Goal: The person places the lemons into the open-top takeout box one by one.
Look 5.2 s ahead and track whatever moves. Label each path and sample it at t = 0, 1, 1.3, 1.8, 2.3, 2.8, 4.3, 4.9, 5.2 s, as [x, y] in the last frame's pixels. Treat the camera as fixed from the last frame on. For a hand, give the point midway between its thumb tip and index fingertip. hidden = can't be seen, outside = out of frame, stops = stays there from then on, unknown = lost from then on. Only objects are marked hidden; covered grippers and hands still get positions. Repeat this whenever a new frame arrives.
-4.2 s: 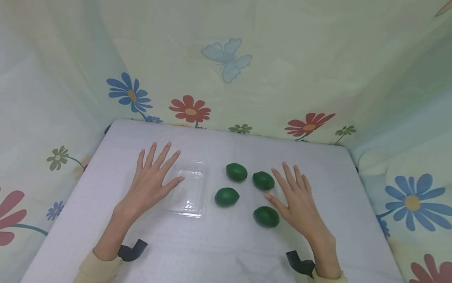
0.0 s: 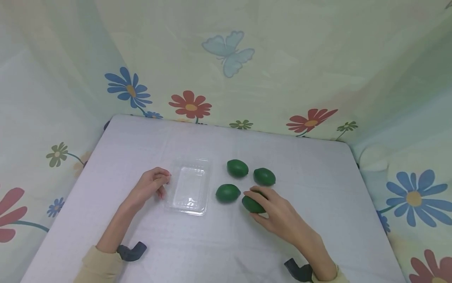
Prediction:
green lemon: [255, 203] [190, 197] stops
green lemon: [264, 177] [264, 177] [264, 177] [264, 177] [264, 177] [263, 178] [244, 177] [198, 166] [185, 171]
right hand: [257, 205] [193, 200] [191, 199] [201, 188] [265, 174] [267, 177] [249, 179] [203, 168] [190, 173]

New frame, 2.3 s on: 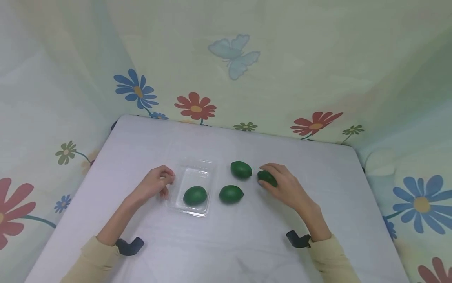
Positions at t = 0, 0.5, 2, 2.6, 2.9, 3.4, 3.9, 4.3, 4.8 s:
green lemon: [268, 178] [267, 180] [248, 179] [202, 166] [189, 172] [190, 174] [193, 177] stops
right hand: [269, 176] [271, 179] [253, 180] [207, 169] [195, 173] [195, 176] [207, 173] [244, 170] [250, 169]

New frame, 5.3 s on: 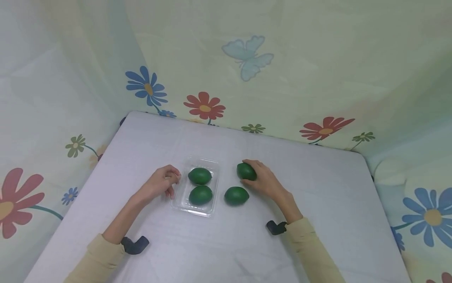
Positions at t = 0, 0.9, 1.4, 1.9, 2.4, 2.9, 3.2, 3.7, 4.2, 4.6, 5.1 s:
green lemon: [246, 171] [255, 177] [236, 176] [213, 166] stops
green lemon: [237, 196] [237, 196] [237, 196] [237, 196] [237, 196] [237, 196] [237, 196] [236, 196] [236, 196] [239, 201] [222, 185]
right hand: [252, 171] [260, 178] [242, 176] [219, 167] [218, 167] [240, 173] [250, 191] [242, 196] [243, 198] [245, 201] [232, 189]

